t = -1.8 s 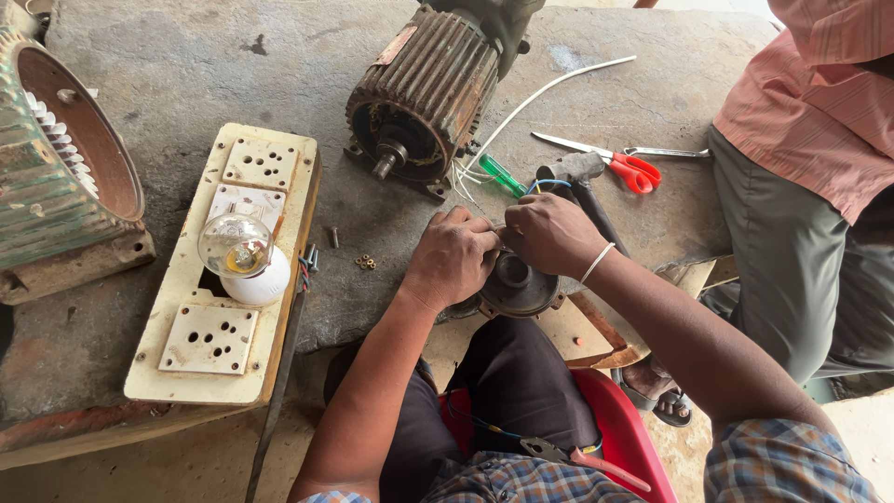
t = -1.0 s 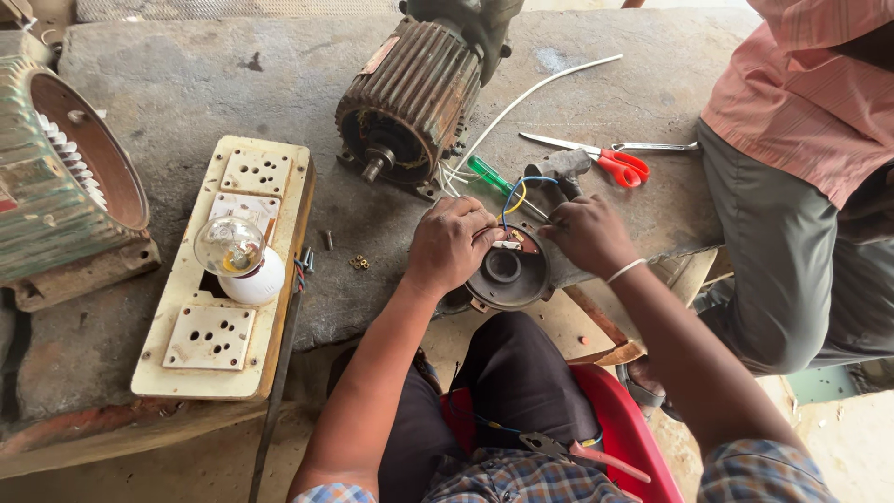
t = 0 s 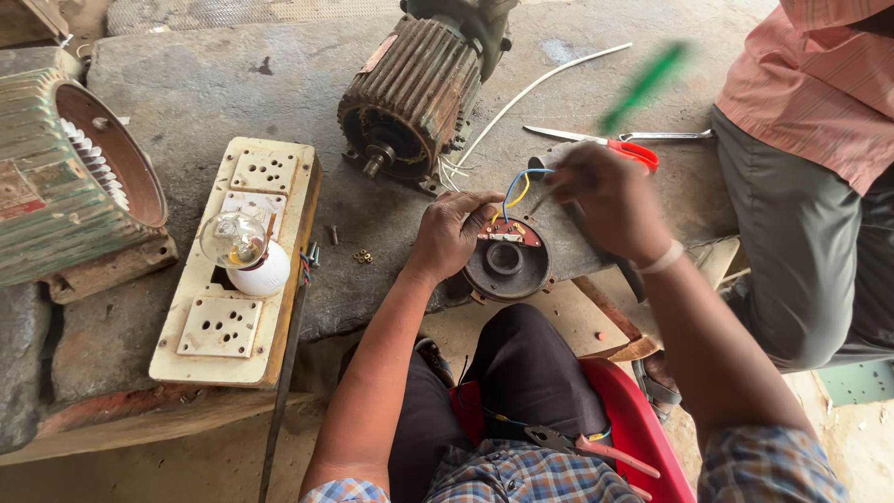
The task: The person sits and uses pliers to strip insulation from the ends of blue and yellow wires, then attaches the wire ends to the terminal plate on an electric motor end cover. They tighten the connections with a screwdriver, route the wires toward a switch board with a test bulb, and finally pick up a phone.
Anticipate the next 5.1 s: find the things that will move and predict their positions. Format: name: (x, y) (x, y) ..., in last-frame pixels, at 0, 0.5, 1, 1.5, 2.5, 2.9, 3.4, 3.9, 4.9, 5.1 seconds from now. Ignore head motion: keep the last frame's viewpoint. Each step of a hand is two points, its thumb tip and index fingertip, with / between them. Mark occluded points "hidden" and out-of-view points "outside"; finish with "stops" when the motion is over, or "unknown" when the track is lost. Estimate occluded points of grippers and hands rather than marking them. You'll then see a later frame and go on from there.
green-handled screwdriver: (605, 131) (532, 150) (513, 165) (518, 162) (508, 168) (525, 163) (536, 162) stops
left hand: (496, 207)/(502, 194) (500, 217)/(500, 205) (504, 220)/(504, 206) (505, 215)/(511, 210) (484, 207)/(505, 193) (494, 216)/(505, 196) (506, 225)/(518, 210) (505, 225)/(514, 210) (476, 216)/(496, 203) (477, 216)/(496, 205)
right hand: (563, 184)/(559, 171) (509, 193)/(515, 187) (491, 206)/(511, 182) (500, 192)/(502, 188) (511, 157)/(503, 104) (507, 173)/(521, 94) (515, 171)/(539, 95) (517, 169)/(539, 95) (522, 141)/(521, 90) (528, 149)/(529, 91)

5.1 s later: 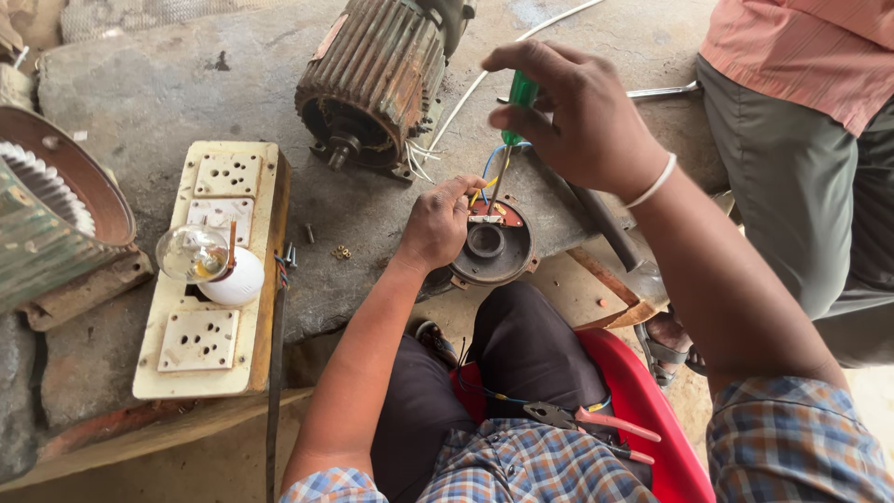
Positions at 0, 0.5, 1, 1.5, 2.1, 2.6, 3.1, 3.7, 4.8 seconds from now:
green-handled screwdriver: (511, 137) (507, 139) (508, 144) (513, 144) (513, 141) (514, 144) (516, 143) (639, 100) (628, 174)
round motor end cover with terminal plate and leads: (490, 242) (490, 242) (490, 242) (491, 241) (491, 241) (491, 241) (489, 243) (487, 243) (430, 247)
left hand: (463, 197)/(481, 183) (461, 197)/(480, 180) (462, 197)/(481, 178) (463, 197)/(482, 179) (464, 196)/(483, 180) (463, 199)/(483, 180) (463, 199)/(483, 183) (476, 203)/(482, 193) (366, 248)/(378, 233)
right hand: (500, 124)/(493, 62) (495, 126)/(482, 72) (499, 130)/(486, 82) (509, 135)/(489, 75) (501, 127)/(504, 69) (497, 132)/(505, 74) (510, 124)/(500, 67) (665, 94)/(705, 53) (614, 326)/(611, 311)

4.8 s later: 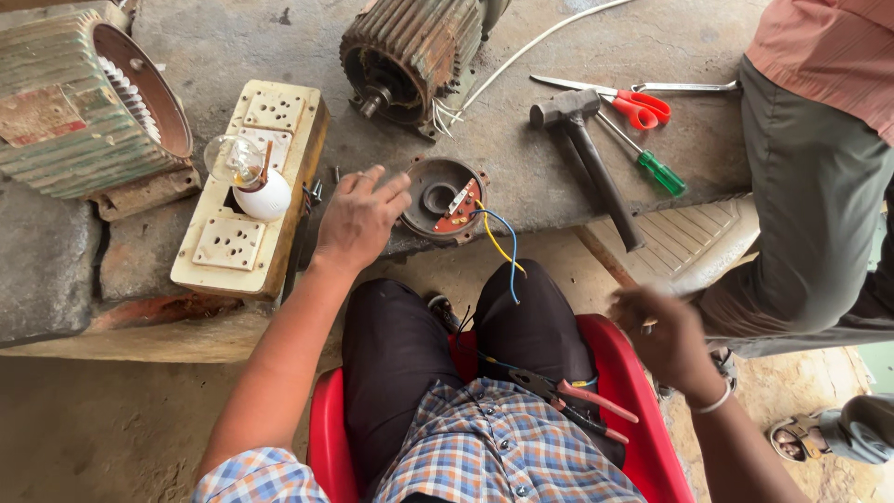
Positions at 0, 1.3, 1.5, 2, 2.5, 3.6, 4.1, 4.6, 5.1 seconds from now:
blue twin test wire with yellow tape: (492, 361) (502, 355) (511, 344) (534, 382) (425, 416) (479, 343) (429, 341) (434, 335) (449, 294)
left hand: (390, 204)/(403, 193) (490, 352)/(488, 348) (498, 344)/(491, 342) (529, 392)/(520, 377) (266, 428)/(243, 417) (212, 353)/(211, 335) (235, 270)/(233, 260) (186, 309)/(175, 301) (171, 250)/(179, 254)
right hand: (615, 315)/(614, 300) (593, 398)/(595, 371) (607, 386)/(604, 375) (612, 362)/(599, 344) (651, 369)/(633, 358) (694, 245)/(691, 228) (665, 245)/(673, 238) (669, 238)/(678, 223) (630, 213)/(633, 217)

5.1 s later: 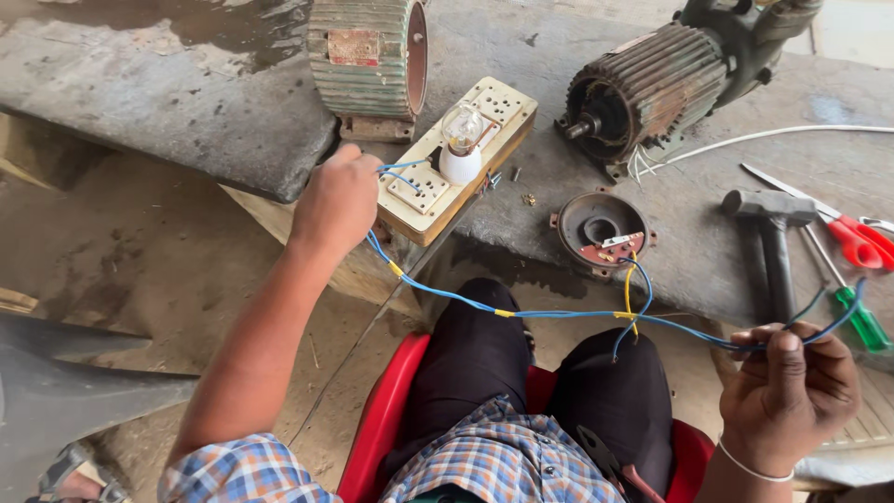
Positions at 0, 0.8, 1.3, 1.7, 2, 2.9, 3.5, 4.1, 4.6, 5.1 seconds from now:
blue twin test wire with yellow tape: (559, 314) (560, 316) (558, 318) (546, 316) (542, 314) (545, 310) (476, 310) (438, 282) (472, 298) (458, 288)
left hand: (368, 172)/(370, 178) (396, 183)/(392, 188) (392, 164)/(389, 163) (400, 172)/(396, 167) (400, 175)/(394, 174) (409, 170)/(404, 177) (622, 350)/(618, 335) (591, 315)/(586, 300) (502, 272)/(509, 252) (555, 256)/(561, 243)
right hand: (786, 341)/(789, 347) (777, 347)/(778, 353) (766, 354)/(768, 357) (734, 354)/(736, 351) (726, 352)/(728, 352) (715, 351)/(717, 347) (674, 351)/(672, 327) (568, 325)/(575, 315) (672, 351)/(683, 333) (669, 322)/(677, 298)

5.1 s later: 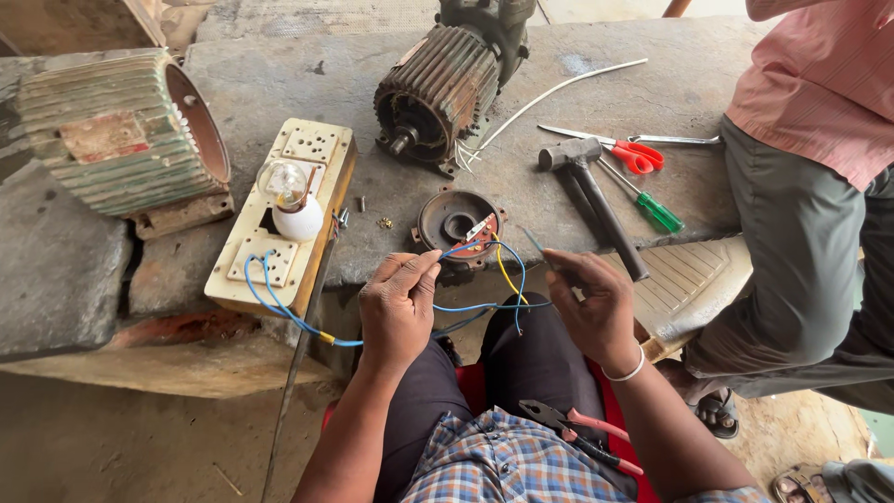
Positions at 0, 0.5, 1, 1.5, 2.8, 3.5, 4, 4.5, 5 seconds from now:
blue twin test wire with yellow tape: (359, 342) (356, 362) (350, 375) (338, 392) (339, 392) (338, 388) (333, 381) (334, 386) (338, 387)
left hand: (436, 267)/(435, 252) (447, 271)/(449, 254) (439, 269)/(435, 254) (442, 270)/(438, 259) (440, 275)/(437, 266) (448, 263)/(444, 254) (458, 252)/(454, 240) (455, 258)/(451, 246) (447, 266)/(443, 254)
right hand: (551, 277)/(547, 255) (539, 296)/(530, 275) (574, 350)/(577, 323) (530, 373)/(520, 358) (523, 368)/(515, 351) stops

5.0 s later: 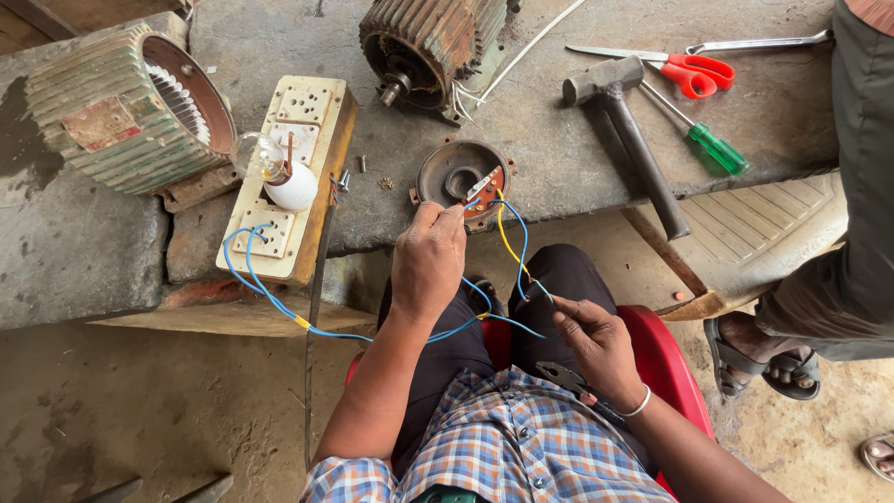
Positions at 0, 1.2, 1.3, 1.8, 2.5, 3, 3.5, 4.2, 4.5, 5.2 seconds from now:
blue twin test wire with yellow tape: (366, 338) (368, 339) (369, 343) (363, 351) (374, 328) (379, 313) (379, 308) (380, 333) (377, 335) (373, 332)
left hand: (464, 220)/(460, 207) (446, 238)/(442, 232) (448, 239)/(444, 233) (447, 239)/(443, 233) (444, 239)/(441, 235) (445, 238)/(442, 234) (445, 239)/(444, 235) (453, 241)/(450, 235) (452, 241)/(447, 235) (437, 236)/(433, 233)
right hand: (557, 319)/(551, 300) (562, 322)/(555, 306) (565, 327)/(557, 313) (555, 337)/(545, 319) (572, 296)/(570, 275) (549, 209)/(543, 195) (549, 207)/(543, 196) (561, 301)/(556, 284) (557, 300)/(552, 283) (555, 296)/(550, 278)

